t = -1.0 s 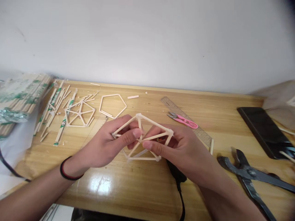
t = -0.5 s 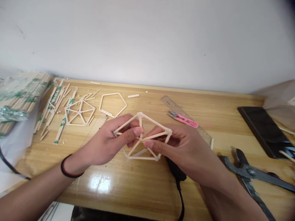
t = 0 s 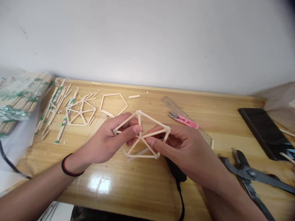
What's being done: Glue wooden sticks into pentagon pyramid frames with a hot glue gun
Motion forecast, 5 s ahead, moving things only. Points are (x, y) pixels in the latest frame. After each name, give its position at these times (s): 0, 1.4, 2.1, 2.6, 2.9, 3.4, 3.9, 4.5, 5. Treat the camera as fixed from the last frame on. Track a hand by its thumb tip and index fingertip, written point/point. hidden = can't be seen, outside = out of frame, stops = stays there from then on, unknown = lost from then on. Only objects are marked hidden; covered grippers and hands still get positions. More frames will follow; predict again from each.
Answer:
wooden pentagon pyramid frame: (141, 136) (143, 138) (142, 135) (143, 137) (142, 135) (144, 136) (148, 128) (147, 129) (146, 131)
left hand: (142, 127)/(135, 139) (146, 130)/(136, 142) (144, 128)/(137, 139) (146, 131)/(138, 141) (145, 128)/(139, 139) (145, 129)/(140, 138) (146, 135)/(143, 139) (144, 133)/(140, 139) (146, 138)/(147, 142)
right hand: (140, 142)/(137, 139) (135, 143)/(132, 141) (137, 138)/(134, 141) (136, 141)/(132, 143) (137, 138)/(135, 140) (139, 138)/(137, 142) (143, 132)/(142, 130) (143, 130)/(144, 131) (141, 133)/(148, 135)

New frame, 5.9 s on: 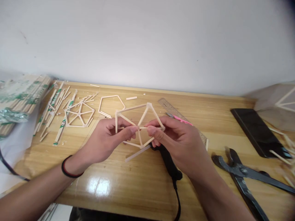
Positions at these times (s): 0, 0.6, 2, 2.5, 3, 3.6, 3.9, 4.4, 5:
wooden pentagon pyramid frame: (139, 127) (139, 127) (138, 164) (138, 164) (141, 165) (142, 168) (141, 168) (138, 168) (137, 161)
left hand: (137, 126)/(133, 137) (138, 128)/(135, 131) (145, 158)/(138, 151) (144, 157)/(136, 152) (145, 154)/(139, 154) (144, 163)/(144, 159) (142, 164)/(144, 161) (135, 165)/(139, 164) (135, 160)/(134, 158)
right hand: (141, 129)/(144, 131) (163, 122)/(147, 136) (136, 157)/(138, 160) (136, 155)/(138, 160) (141, 157)/(143, 163) (144, 157)/(146, 162) (142, 157)/(144, 162) (141, 157)/(142, 163) (141, 151)/(141, 157)

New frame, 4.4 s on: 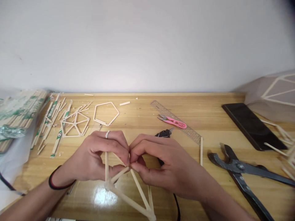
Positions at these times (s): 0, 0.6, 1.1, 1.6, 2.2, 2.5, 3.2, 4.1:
wooden pentagon pyramid frame: (130, 174) (128, 167) (129, 169) (129, 172) (128, 162) (127, 158) (124, 136) (132, 139)
left hand: (128, 171)/(129, 170) (128, 166)/(126, 163) (131, 169)/(133, 162) (128, 169)/(129, 168) (130, 159)/(127, 160) (130, 157)/(128, 158) (127, 137)/(121, 123) (111, 134)/(120, 116)
right hand: (133, 163)/(133, 168) (132, 157)/(132, 162) (130, 159)/(132, 162) (130, 163)/(132, 166) (134, 148)/(135, 153) (142, 136)/(143, 141) (145, 123)/(147, 122) (144, 128)/(141, 131)

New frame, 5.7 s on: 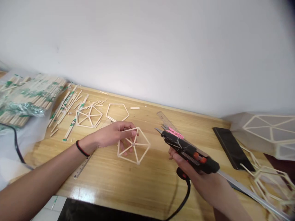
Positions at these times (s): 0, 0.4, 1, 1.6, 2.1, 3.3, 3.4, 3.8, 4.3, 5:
black hot glue gun: (189, 153) (178, 152) (162, 150) (164, 151) (166, 152) (166, 153) (165, 153) stops
left hand: (143, 132)/(135, 139) (139, 133)/(134, 139) (134, 138)/(140, 138) (134, 138)/(136, 141) (135, 141)/(138, 138) (134, 138)/(137, 137) stops

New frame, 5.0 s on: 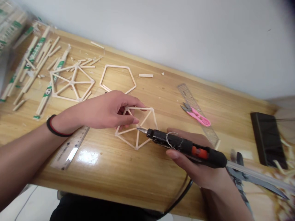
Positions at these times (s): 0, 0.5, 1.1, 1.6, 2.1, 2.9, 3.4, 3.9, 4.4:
black hot glue gun: (185, 147) (189, 147) (193, 146) (190, 146) (192, 147) (186, 148) (192, 142) (200, 141) (202, 141)
left hand: (139, 121)/(143, 120) (138, 121)/(142, 121) (138, 122)/(145, 118) (139, 122)/(144, 119) (138, 120)/(141, 122) (138, 120)/(142, 121) (139, 120)/(144, 119) (140, 121)/(149, 116) (138, 118)/(150, 112)
right hand: (160, 147)/(182, 157) (162, 146)/(184, 157) (162, 143)/(185, 156) (161, 142)/(184, 155) (162, 145)/(185, 159) (157, 146)/(179, 158) (164, 144)/(175, 154) (180, 140)/(176, 148) (178, 143)/(177, 149)

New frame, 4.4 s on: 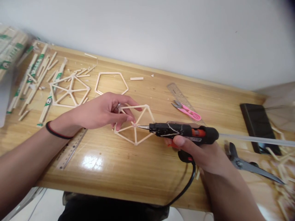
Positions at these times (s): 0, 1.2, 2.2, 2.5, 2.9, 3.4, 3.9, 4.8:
wooden pentagon pyramid frame: (135, 125) (135, 125) (135, 104) (133, 92) (142, 104) (140, 115) (143, 116) (144, 130)
black hot glue gun: (183, 133) (178, 130) (169, 115) (170, 104) stops
left hand: (132, 118)/(142, 112) (132, 119)/(143, 114) (132, 102)/(134, 92) (129, 93)/(121, 90) (136, 104)/(132, 101) (145, 110)/(138, 125) (147, 113)/(139, 128) (147, 124)/(138, 124)
right hand: (167, 137)/(170, 143) (168, 130)/(168, 143) (162, 121)/(169, 116) (179, 110)/(178, 100) (157, 103)/(153, 119) (154, 110)/(157, 126) (153, 112)/(156, 125) (151, 119)/(154, 130)

